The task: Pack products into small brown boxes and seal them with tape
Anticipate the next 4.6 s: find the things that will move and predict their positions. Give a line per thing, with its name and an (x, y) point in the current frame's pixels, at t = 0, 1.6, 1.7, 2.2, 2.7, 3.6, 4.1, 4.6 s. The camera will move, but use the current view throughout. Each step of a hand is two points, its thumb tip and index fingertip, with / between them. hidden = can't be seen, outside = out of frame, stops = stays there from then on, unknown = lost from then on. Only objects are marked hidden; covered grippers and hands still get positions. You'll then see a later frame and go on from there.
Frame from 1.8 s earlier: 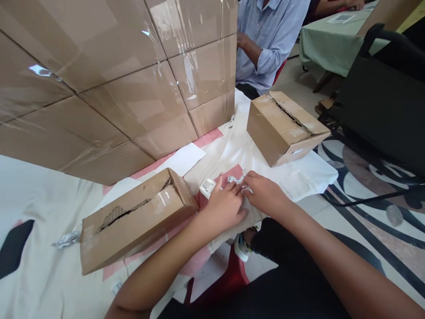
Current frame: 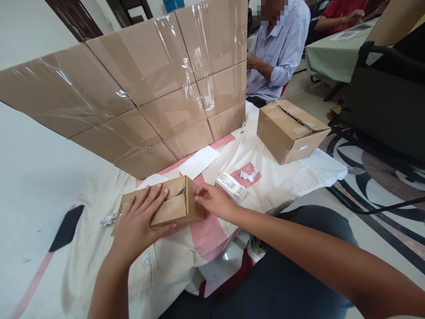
long brown cardboard box with torn seam: (163, 206) (162, 203) (162, 202) (161, 195) (370, 189) (321, 152) (301, 138) (301, 138)
yellow snack carton: hidden hidden hidden hidden hidden (108, 154) (108, 154) (96, 155)
left hand: (173, 221)/(166, 189) (172, 217)/(165, 187) (171, 218)/(166, 188) (154, 220)/(135, 201) (166, 230)/(167, 226) (136, 243)/(142, 242) (106, 160)/(99, 158) (74, 159)/(91, 153)
right hand: (195, 199)/(198, 195) (192, 201)/(197, 194) (193, 220)/(192, 179) (193, 229)/(192, 179) (387, 246)/outside unknown

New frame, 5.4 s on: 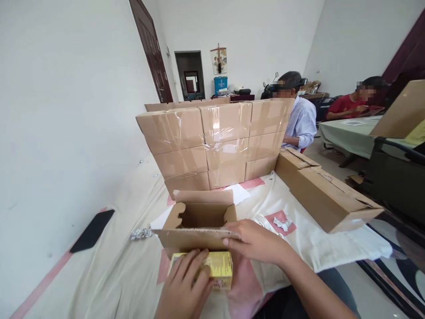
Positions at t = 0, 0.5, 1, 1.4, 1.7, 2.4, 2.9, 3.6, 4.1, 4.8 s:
small brown box with exposed corrugated patch: (199, 223) (209, 222) (211, 227) (203, 232) (204, 234) (217, 245) (209, 247) (213, 260) (211, 264) (211, 276)
yellow snack carton: (205, 269) (202, 241) (200, 206) (215, 225) (214, 233) (218, 242) (209, 273) stops
right hand: (223, 241)/(233, 248) (235, 235)/(225, 232) (236, 241)/(233, 240) (236, 239)/(235, 239) (237, 240)/(238, 240) (260, 242)/(252, 239) (245, 254)/(255, 238) (262, 318)/(250, 270) (260, 317)/(237, 261) (258, 312)/(241, 267)

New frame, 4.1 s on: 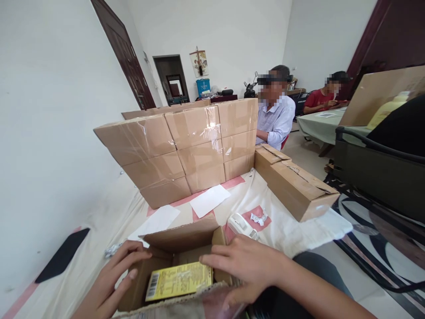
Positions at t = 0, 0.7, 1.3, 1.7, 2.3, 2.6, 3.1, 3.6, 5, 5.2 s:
small brown box with exposed corrugated patch: (179, 270) (181, 283) (173, 282) (174, 269) (186, 262) (184, 256) (175, 255) stops
left hand: (134, 269)/(147, 258) (152, 268)/(164, 263) (135, 280)/(149, 271) (136, 277)/(154, 253) (148, 280)/(161, 253) (178, 279)/(173, 249) (228, 271)/(233, 265) (254, 233)/(241, 213) stops
right hand: (220, 316)/(203, 263) (222, 310)/(209, 269) (215, 283)/(196, 266) (209, 274)/(195, 255) (214, 240)/(208, 215) (223, 229)/(217, 218) (249, 222)/(249, 230) (248, 225)/(257, 230) unknown

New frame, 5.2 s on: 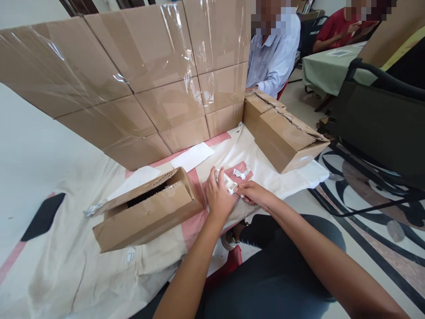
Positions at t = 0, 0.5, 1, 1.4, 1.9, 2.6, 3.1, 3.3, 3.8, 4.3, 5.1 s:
small brown box with exposed corrugated patch: (147, 212) (147, 212) (147, 212) (147, 212) (153, 204) (155, 204) (155, 203) (151, 211) (147, 214) stops
strip of clear tape: hidden (239, 187) (234, 186) (192, 225) (111, 216) (110, 211) (110, 205) (110, 214) (106, 219) stops
left hand: (234, 187)/(222, 169) (235, 187)/(222, 169) (231, 187)/(233, 182) (185, 220)/(189, 221) (111, 221)/(109, 218) (112, 216)/(111, 204) (118, 202)/(120, 196) (115, 212)/(124, 201) unknown
right hand: (231, 189)/(244, 194) (236, 191)/(245, 195) (236, 192)/(237, 197) (223, 187)/(229, 188) (178, 197)/(166, 177) (178, 199)/(167, 184) (177, 200)/(167, 183) (175, 203)/(164, 185) (239, 156)/(235, 153) (245, 170)/(242, 172) (245, 170)/(245, 172)

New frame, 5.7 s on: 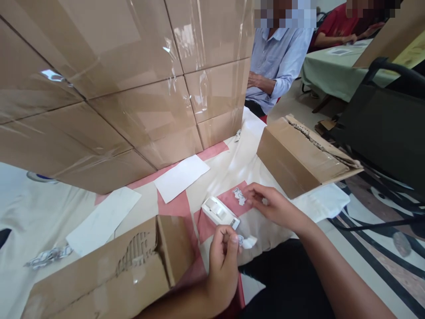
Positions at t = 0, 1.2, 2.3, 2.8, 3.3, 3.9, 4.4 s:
small white sticker label: hidden (247, 193) (252, 192) (248, 190) (240, 192) (236, 192) (253, 193)
left hand: (232, 232)/(234, 243) (229, 223)/(229, 233) (230, 223)/(228, 231) stops
right hand: (246, 200)/(243, 200) (249, 196)/(249, 202) (252, 192)/(246, 190) (247, 195)/(244, 195) (243, 197)/(236, 190) (239, 197)/(239, 190) (250, 199)/(260, 201)

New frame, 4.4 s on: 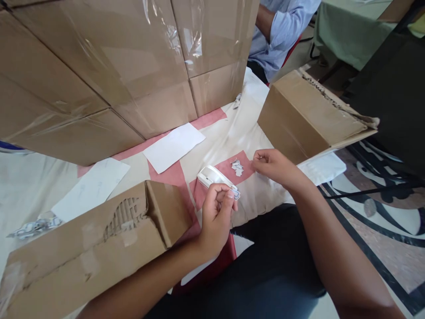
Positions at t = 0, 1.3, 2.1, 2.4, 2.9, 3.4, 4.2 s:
small white sticker label: (254, 160) (243, 192) (239, 190) (241, 197) (245, 197) stops
left hand: (232, 190)/(229, 195) (238, 199)/(245, 193) (234, 199)/(239, 193) (234, 198)/(241, 192) (234, 201)/(240, 201) (236, 201)/(242, 203) (240, 205)/(244, 209)
right hand: (250, 167)/(260, 168) (247, 196)/(246, 206) (245, 197)/(242, 203) (245, 200)/(246, 207) (251, 199)/(258, 210) (248, 196)/(255, 210) (249, 196)/(252, 208)

